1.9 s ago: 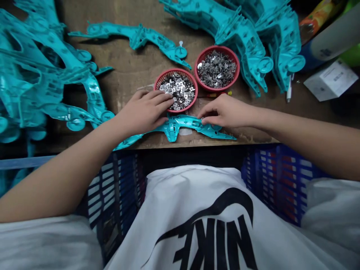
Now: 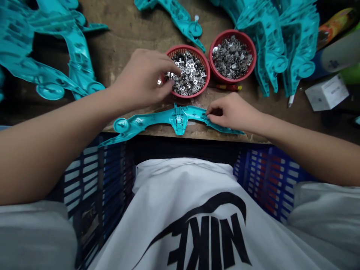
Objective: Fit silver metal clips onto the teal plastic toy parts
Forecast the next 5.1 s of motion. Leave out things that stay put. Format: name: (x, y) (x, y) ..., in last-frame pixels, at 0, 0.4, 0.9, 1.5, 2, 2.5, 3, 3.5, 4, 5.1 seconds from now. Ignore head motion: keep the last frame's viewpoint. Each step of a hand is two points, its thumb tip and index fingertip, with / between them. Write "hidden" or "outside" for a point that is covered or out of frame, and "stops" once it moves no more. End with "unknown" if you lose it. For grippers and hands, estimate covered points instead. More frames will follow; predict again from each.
left hand: (174, 81)/(180, 76) (176, 76)/(176, 71) (174, 72)/(175, 70) (169, 78)/(169, 82) (170, 82)/(170, 87) (172, 85)/(172, 89) (177, 87)/(176, 89) (178, 88)/(175, 94) (176, 99)/(179, 86) (176, 91)/(178, 80)
right hand: (210, 116)/(205, 119) (210, 118)/(209, 121) (207, 119)/(205, 120) (207, 120)/(205, 121) stops

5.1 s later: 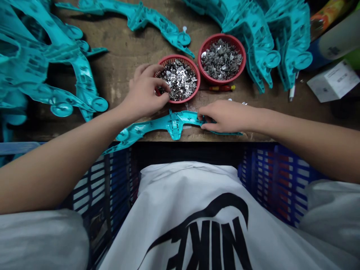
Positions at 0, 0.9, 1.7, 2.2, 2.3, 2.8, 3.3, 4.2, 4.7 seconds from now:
left hand: (170, 98)/(172, 87) (164, 100)/(167, 99) (160, 101)/(162, 94) (158, 97)/(164, 90) (158, 99)/(166, 87) (167, 90)/(168, 90) (172, 95)/(173, 84) (166, 84)/(159, 84) (165, 90)/(163, 86)

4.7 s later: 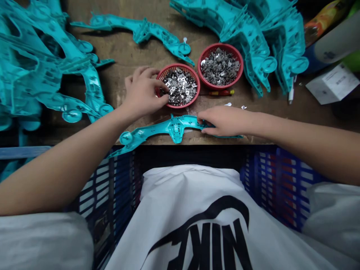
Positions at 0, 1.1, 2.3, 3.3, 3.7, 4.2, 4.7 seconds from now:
teal plastic toy part: (176, 128) (176, 128) (180, 126) (182, 121) stops
silver metal clip: hidden (168, 79) (195, 106) (199, 125) (200, 125) (200, 125) (196, 124)
left hand: (167, 95)/(166, 92) (172, 78)/(167, 76) (198, 126)/(197, 121) (184, 138)/(193, 141) stops
right hand: (204, 130)/(200, 126) (202, 122)/(203, 121) (184, 107)/(194, 107) (201, 125)/(199, 129) (201, 124)/(201, 129) (202, 125)/(201, 130) (217, 102)/(213, 101)

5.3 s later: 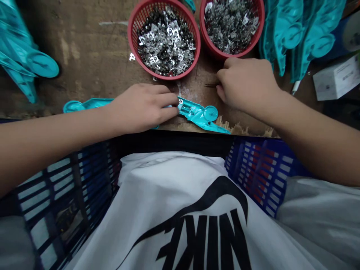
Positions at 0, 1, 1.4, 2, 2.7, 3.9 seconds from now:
small red and yellow screwdriver: (219, 86) hidden hidden (221, 83) (213, 82) (231, 67)
silver metal clip: (182, 105) hidden hidden (187, 99) hidden (186, 102)
left hand: (172, 111)/(173, 117) (172, 109)/(190, 100) (173, 111)/(190, 101) (174, 110)/(189, 107) (176, 108)/(186, 105) (176, 110)/(188, 104)
right hand: (220, 85)/(220, 85) (201, 106)/(200, 107) (205, 110)/(202, 118) (218, 86)/(209, 85) (204, 112)/(198, 112) (204, 112)/(201, 108)

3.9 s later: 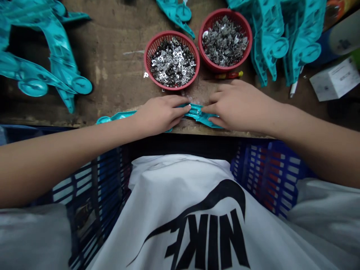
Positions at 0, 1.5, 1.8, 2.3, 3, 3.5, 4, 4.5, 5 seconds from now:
teal plastic toy part: (180, 111) (180, 112) (178, 111) (178, 113) outside outside outside outside outside
left hand: (181, 115)/(192, 110) (180, 116)/(187, 113) (180, 117)/(185, 113) (179, 116)/(181, 115) (171, 103)/(171, 107) (173, 98)/(171, 105) (174, 90)/(182, 93) (170, 84)/(176, 91) (176, 87)/(180, 96)
right hand: (206, 116)/(204, 113) (199, 122)/(201, 108) (201, 123)/(203, 119) (201, 125)/(195, 104) (185, 57)/(177, 80) outside (160, 4)/outside (173, 10)/outside outside

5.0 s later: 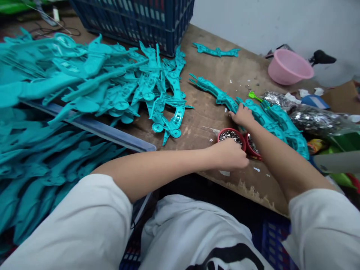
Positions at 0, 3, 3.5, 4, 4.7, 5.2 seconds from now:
teal plastic toy part: (223, 98) (240, 107) stops
teal plastic toy part: hidden (216, 171) (227, 167) stops
silver metal clip: hidden hidden (268, 145) (269, 145) (247, 175) (248, 168)
left hand: (238, 158)/(235, 161) (203, 160)/(197, 161) (221, 158)/(220, 152) (217, 157)/(221, 152) (214, 157)/(222, 152) (222, 157)/(222, 151)
right hand: (229, 113)/(240, 105) (261, 147)/(257, 148) (264, 147)/(262, 146) (263, 146)/(263, 145) (249, 179)/(249, 181) (249, 167)/(244, 169)

